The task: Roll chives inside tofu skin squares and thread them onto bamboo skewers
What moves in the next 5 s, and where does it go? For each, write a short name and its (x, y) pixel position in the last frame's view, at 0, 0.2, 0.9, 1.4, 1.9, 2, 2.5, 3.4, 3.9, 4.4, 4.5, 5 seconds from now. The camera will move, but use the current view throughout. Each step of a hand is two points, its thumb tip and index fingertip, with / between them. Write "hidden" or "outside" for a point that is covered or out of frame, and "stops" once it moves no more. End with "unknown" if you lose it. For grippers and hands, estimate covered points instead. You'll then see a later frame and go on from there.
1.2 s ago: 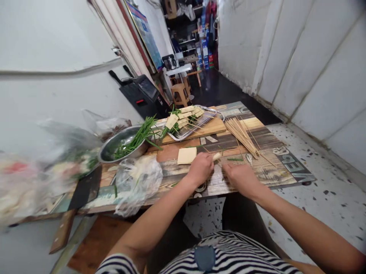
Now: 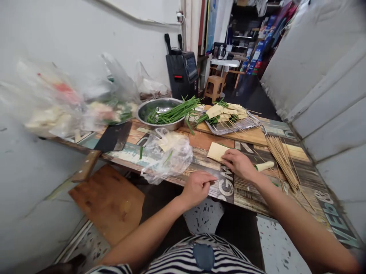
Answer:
tofu skin square: (217, 151) (218, 152) (218, 152) (218, 154) (220, 175) (219, 175) stops
bunch of chives: hidden hidden hidden hidden hidden hidden (173, 109) (166, 108) (176, 118) (176, 117) (179, 118) (188, 133)
left hand: (207, 181)/(219, 181) (207, 182)/(219, 182) (207, 183)/(220, 182) (204, 183)/(213, 175) (210, 196)/(207, 177) (204, 190)/(205, 176) (161, 177)/(166, 167) (161, 105)/(165, 111) (168, 110)/(177, 112) (180, 101)/(190, 113) (183, 99)/(193, 114) (200, 109)/(198, 122)
right hand: (223, 160)/(221, 162) (225, 159)/(223, 163) (225, 158)/(223, 163) (216, 167)/(212, 167) (195, 141)/(192, 142) (180, 118)/(183, 120) (170, 107)/(173, 108) (164, 106)/(170, 109) (161, 111)/(174, 111) (170, 113)/(181, 119) (174, 111)/(183, 119) (195, 115)/(194, 116)

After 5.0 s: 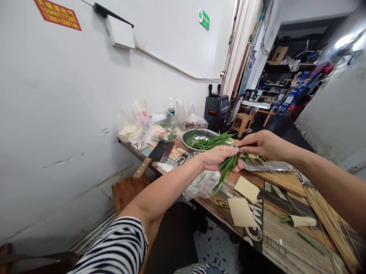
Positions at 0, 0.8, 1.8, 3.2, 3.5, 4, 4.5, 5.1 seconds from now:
tofu skin square: (242, 212) (242, 212) (242, 212) (242, 212) (242, 212) (242, 212) (242, 212) (238, 204)
bunch of chives: (229, 164) (245, 157) (239, 169) (247, 192) (250, 207) (246, 218) (255, 204) (250, 217)
left hand: (243, 149)/(238, 158) (250, 159)/(252, 164) (259, 170)/(250, 173) (244, 190)/(249, 190) (250, 204)/(257, 207) (259, 215)/(259, 219) (256, 206)/(251, 210) (247, 221)/(250, 225)
right hand: (239, 152)/(235, 152) (242, 152)/(251, 161) (245, 158)/(246, 161) (247, 203)/(245, 190) (249, 208)/(242, 199) (255, 215)/(250, 208) (257, 210)/(252, 195) (254, 219)/(247, 216)

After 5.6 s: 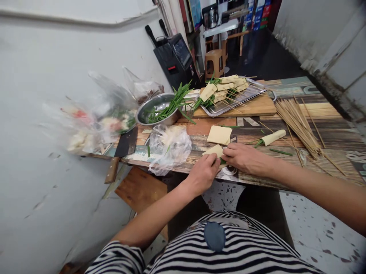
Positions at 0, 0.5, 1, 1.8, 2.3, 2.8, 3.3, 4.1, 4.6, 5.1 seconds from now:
tofu skin square: (214, 152) (214, 153) (215, 156) (214, 157) (213, 157) (215, 157) (213, 159) stops
bunch of chives: (222, 161) (220, 161) (216, 164) (216, 165) (216, 165) (212, 167) hidden hidden (205, 167) hidden
left hand: (222, 169)/(221, 163) (216, 171)/(217, 169) (212, 173)/(214, 169) (212, 169)/(217, 168) (215, 170)/(216, 171) (215, 168)/(217, 167) (211, 166)/(215, 168) (211, 164)/(214, 165) (211, 170)/(214, 167) (211, 167)/(213, 169)
right hand: (225, 164)/(227, 162) (225, 166)/(229, 166) (222, 170)/(226, 173) (223, 169)/(228, 175) unknown

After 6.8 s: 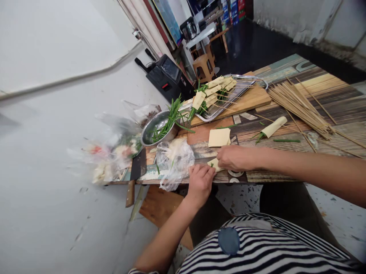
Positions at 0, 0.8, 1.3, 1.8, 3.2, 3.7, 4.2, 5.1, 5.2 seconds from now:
tofu skin square: (214, 164) (215, 165) (215, 164) (214, 164) (215, 160) (219, 157) (233, 140) (257, 129) (257, 129)
bunch of chives: (212, 165) (212, 166) (210, 164) hidden hidden (226, 152) (237, 130) (267, 123) (268, 123)
left hand: (215, 172)/(216, 171) (214, 170)/(217, 171) (211, 170)/(214, 170) (211, 171)/(211, 168) (215, 165)/(214, 163) (214, 163)/(214, 164) (228, 146)/(230, 148) (254, 133)/(253, 137) (254, 133)/(254, 136)
right hand: (221, 167)/(228, 169) (224, 168)/(227, 169) (224, 162)/(226, 167) (223, 167)/(224, 167) (218, 164)/(223, 164) (286, 130)/(288, 135) unknown

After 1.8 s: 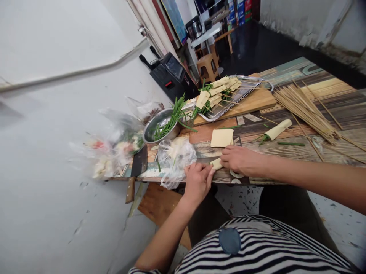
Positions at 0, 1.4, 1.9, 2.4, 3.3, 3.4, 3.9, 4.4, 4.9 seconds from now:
tofu skin chive roll: (278, 129) (278, 129) (278, 129) (278, 129) (278, 129) (278, 129) (278, 129) (272, 136) (284, 126)
tofu skin square: (216, 164) (217, 160) (222, 157) (236, 141) (260, 131) (261, 131) (262, 131) (262, 131) (278, 122)
bunch of chives: hidden hidden (228, 153) (241, 131) (271, 125) (272, 126) (273, 125) (272, 125) (287, 115)
left hand: (213, 171)/(213, 168) (217, 165)/(216, 163) (217, 163)/(216, 164) (232, 147)/(233, 148) (258, 135)/(256, 139) (258, 135)/(258, 138) (260, 135)/(263, 136) (261, 134)/(263, 137) (273, 135)/(270, 131)
right hand: (226, 168)/(226, 167) (220, 164)/(225, 165) (291, 134)/(292, 138) unknown

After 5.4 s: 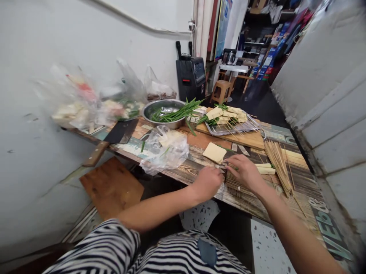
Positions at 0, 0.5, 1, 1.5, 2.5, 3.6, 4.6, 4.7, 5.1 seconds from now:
tofu skin square: (214, 153) (212, 150) (201, 169) stops
bunch of chives: hidden hidden hidden hidden (173, 108) (169, 105) (170, 107) (173, 107) (204, 128)
left hand: (225, 180)/(222, 180) (195, 185)/(202, 181) (192, 194)/(197, 182) (158, 174)/(160, 166) (127, 138)/(129, 130) (163, 103)/(166, 105) (168, 103)/(168, 110) (171, 104)/(172, 111) (196, 114)/(197, 122)
right hand: (229, 166)/(227, 163) (218, 150)/(218, 152) (207, 188)/(200, 182) (187, 131)/(189, 132) (170, 103)/(174, 105) (168, 100)/(171, 101) (172, 109)/(180, 107) (172, 110)/(183, 108) (190, 117)/(199, 119)

